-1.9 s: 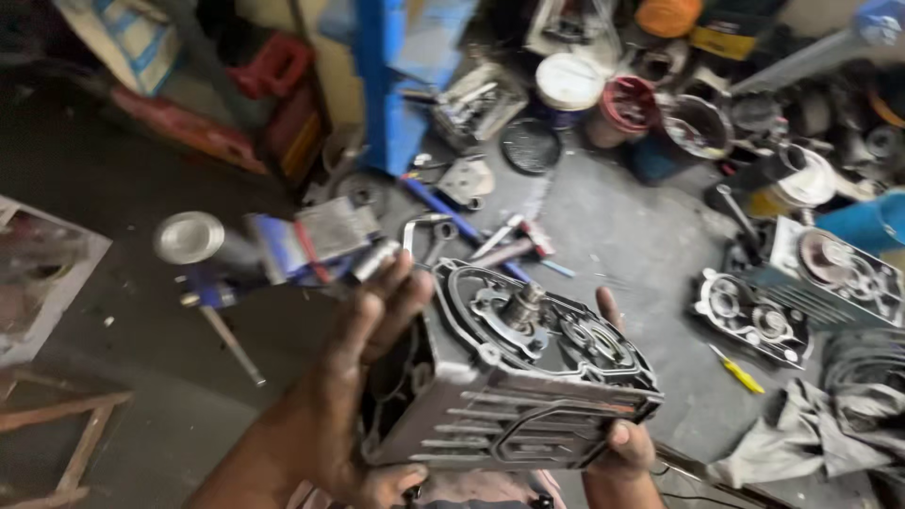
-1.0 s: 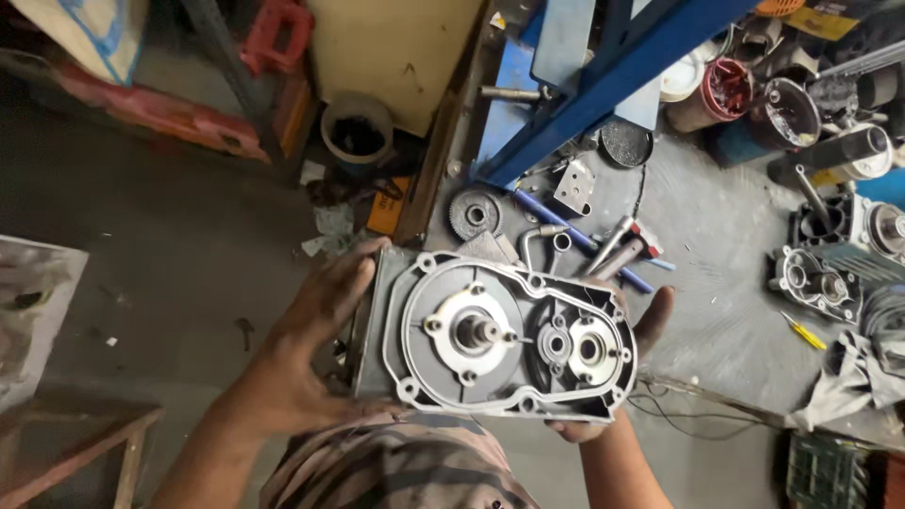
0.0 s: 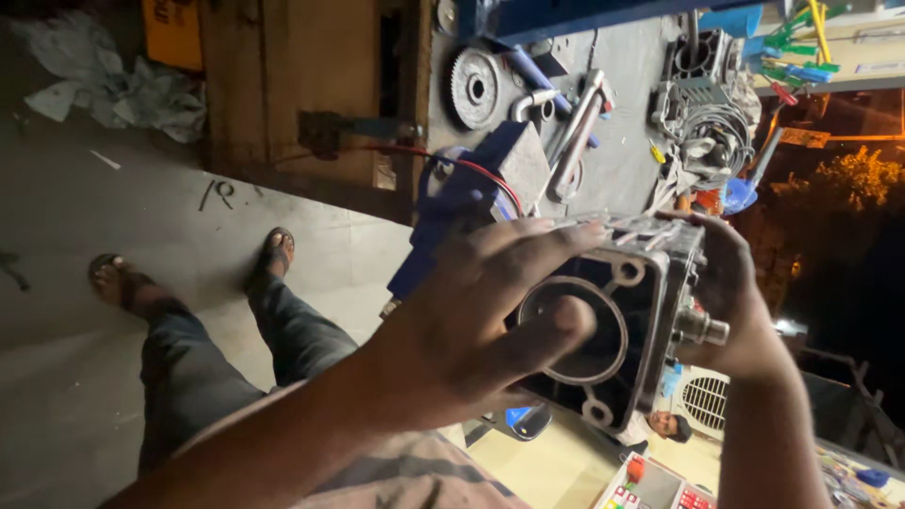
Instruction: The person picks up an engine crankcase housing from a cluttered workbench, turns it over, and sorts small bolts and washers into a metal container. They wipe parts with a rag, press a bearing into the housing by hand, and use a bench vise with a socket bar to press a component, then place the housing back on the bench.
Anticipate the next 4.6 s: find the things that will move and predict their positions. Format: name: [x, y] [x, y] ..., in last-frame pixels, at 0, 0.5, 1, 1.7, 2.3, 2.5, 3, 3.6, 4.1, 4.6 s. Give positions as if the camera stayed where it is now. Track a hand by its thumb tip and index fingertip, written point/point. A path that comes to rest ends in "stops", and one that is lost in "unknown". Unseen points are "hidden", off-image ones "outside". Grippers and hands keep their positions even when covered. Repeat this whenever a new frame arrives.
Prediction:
aluminium crankcase housing with shaft: [608, 318] [597, 307] [546, 276] [482, 219] [531, 235] [527, 226] [550, 250] [493, 257] [532, 312] [526, 284]
left hand: [566, 373]/[604, 325] [520, 385]/[618, 234] [552, 397]/[645, 223] [641, 334]/[662, 326] [644, 337]/[682, 319] [644, 334]/[689, 308] [652, 352]/[695, 309] [672, 364]/[690, 306] [642, 398]/[613, 320] [638, 409]/[589, 304]
right hand: [663, 355]/[708, 219] [636, 363]/[714, 233] [619, 347]/[652, 202] [603, 303]/[624, 160] [600, 303]/[650, 143] [598, 289]/[626, 121] [597, 311]/[673, 142] [610, 343]/[639, 202] [552, 406]/[679, 323] [566, 360]/[655, 281]

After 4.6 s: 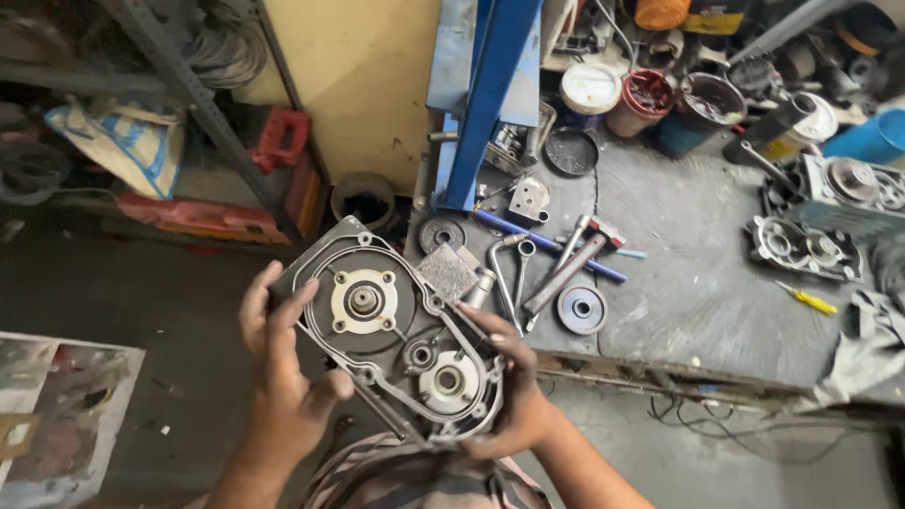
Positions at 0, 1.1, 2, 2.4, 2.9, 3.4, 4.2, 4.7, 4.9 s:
aluminium crankcase housing with shaft: [396, 339] [361, 336] hidden hidden hidden hidden hidden hidden hidden
grey cloth rag: [865, 353] [865, 353] [865, 353] [865, 353] [865, 353] [852, 344] [832, 340] outside outside
left hand: [350, 386]/[303, 284] [375, 465]/[413, 428] [722, 425]/[716, 441] [787, 308]/[883, 353] [868, 344]/[866, 319] [876, 366]/[878, 339] [871, 349]/[880, 332] [867, 351]/[875, 332] [865, 353]/[870, 331]
right hand: [455, 441]/[496, 336] [487, 501]/[580, 476] [879, 478]/[889, 440] [787, 394]/[758, 360] outside outside outside outside outside

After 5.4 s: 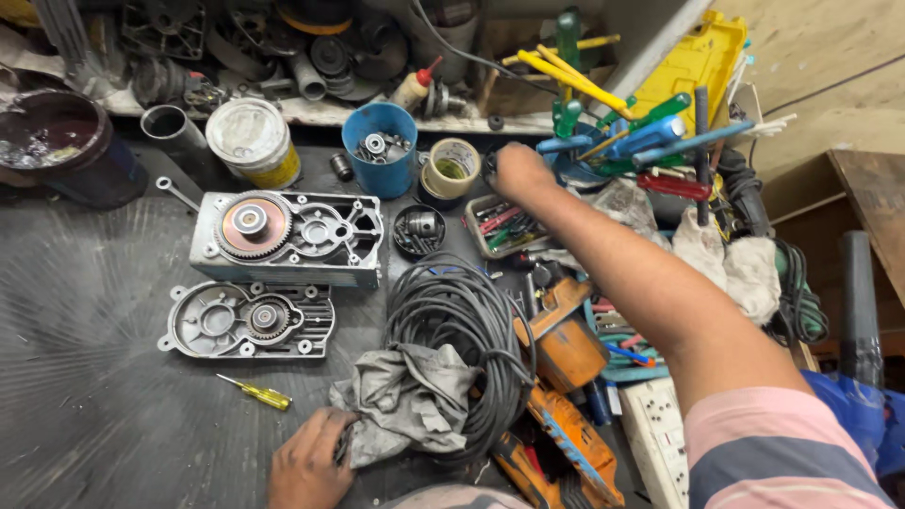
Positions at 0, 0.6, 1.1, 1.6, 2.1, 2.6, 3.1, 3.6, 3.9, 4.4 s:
small round black tin of bolts: [495, 167] [506, 156] [426, 338] [160, 467] [42, 462] stops
metal spacer ring: hidden hidden hidden [124, 498] [6, 489] outside outside outside outside outside
small perforated metal disc: hidden hidden hidden [133, 458] [3, 466] stops
left hand: [352, 436]/[354, 407] [356, 439]/[356, 411] [362, 440]/[351, 425] outside outside [17, 486]/[43, 478] outside outside outside outside
right hand: [487, 175]/[500, 164] [489, 183]/[495, 162] [475, 387]/[464, 366] outside/[174, 501] outside outside/[139, 507] outside/[115, 496] outside outside outside

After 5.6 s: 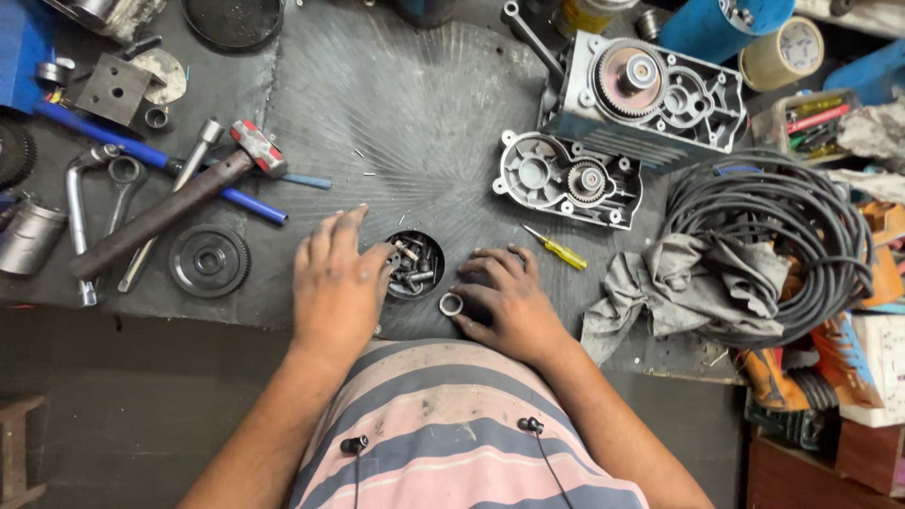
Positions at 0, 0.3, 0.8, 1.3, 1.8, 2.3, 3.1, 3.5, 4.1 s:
small perforated metal disc: [392, 260] [374, 254] [344, 243] hidden hidden hidden hidden hidden hidden
left hand: [387, 273]/[388, 251] [386, 261]/[379, 247] [339, 236]/[335, 211] [384, 279]/[378, 252] [397, 285]/[396, 242] [399, 288]/[393, 267] [402, 298]/[382, 293] [402, 290]/[396, 273] [421, 268]/[412, 260]
right hand: [460, 321]/[454, 291] [457, 314]/[458, 280] [413, 280]/[412, 244] [416, 293]/[418, 253] [430, 309]/[432, 266] [434, 315]/[432, 276] [448, 291]/[450, 253] [450, 287]/[455, 256] [477, 284]/[485, 249]

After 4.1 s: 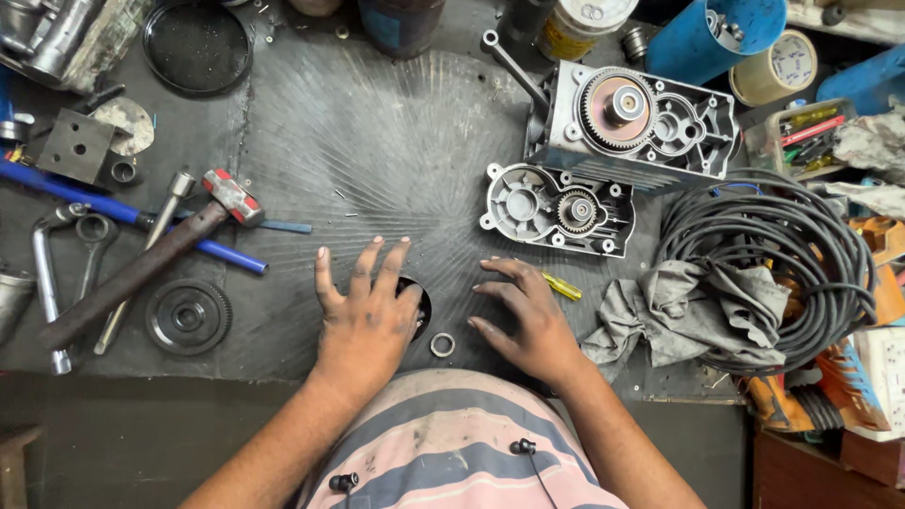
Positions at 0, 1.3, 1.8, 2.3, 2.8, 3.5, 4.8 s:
left hand: [415, 310]/[406, 302] [310, 324]/[314, 292] [342, 347]/[374, 328] [362, 363]/[375, 344] [348, 355]/[356, 314] [348, 353]/[349, 315] [232, 336]/[201, 312]
right hand: [475, 324]/[480, 289] [421, 365]/[420, 318] [388, 383]/[396, 326] [367, 398]/[391, 342] [355, 379]/[386, 325] [371, 376]/[385, 329] [388, 318]/[401, 319]

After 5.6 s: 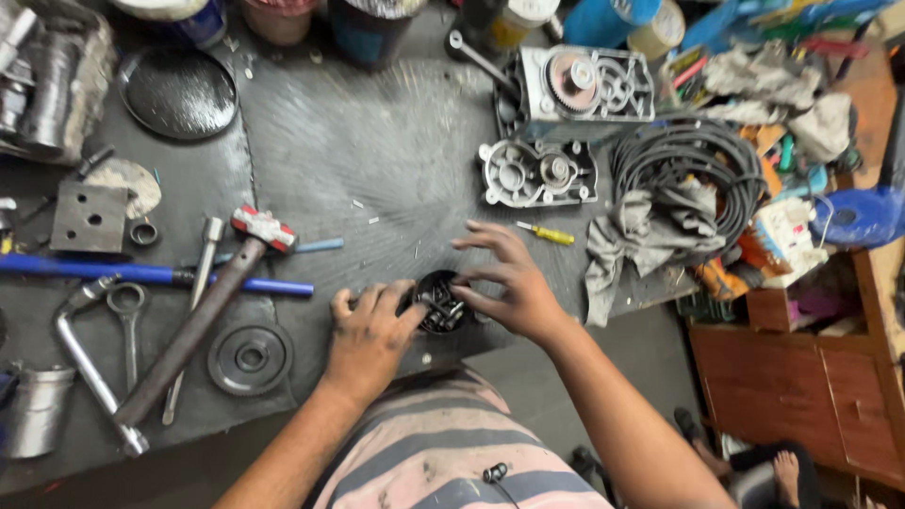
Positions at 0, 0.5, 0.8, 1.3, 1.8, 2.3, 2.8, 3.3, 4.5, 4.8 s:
small round black tin of bolts: [441, 303] [414, 163] stops
grey cloth rag: [648, 233] [648, 233] [648, 233] [643, 232] [637, 239] [564, 279] [567, 277] [570, 273] [562, 269] [562, 270]
tiny metal shaft key: [363, 314] [363, 314] [363, 314] [363, 314] [363, 314] [363, 314] [363, 314] [363, 314] [356, 314] [487, 307]
tiny metal shaft key: hidden hidden hidden hidden [381, 313] [450, 334] [486, 327] [497, 328] [395, 324] [369, 323]
left hand: [412, 333]/[422, 307] [402, 202]/[401, 180] [486, 345]/[491, 337] [351, 330]/[339, 313] [371, 321]/[354, 304] [438, 341]/[432, 331] [455, 343]/[469, 333] [464, 327]/[473, 328] [370, 317]/[360, 312] [489, 321]/[490, 309]
right hand: [465, 293]/[465, 282] [482, 315]/[480, 304] [505, 340]/[502, 324] [572, 311]/[596, 304] [546, 336]/[555, 330] [465, 333]/[448, 322] [480, 329]/[477, 318] [485, 325]/[486, 318] [484, 303]/[468, 288] [478, 311]/[461, 299]

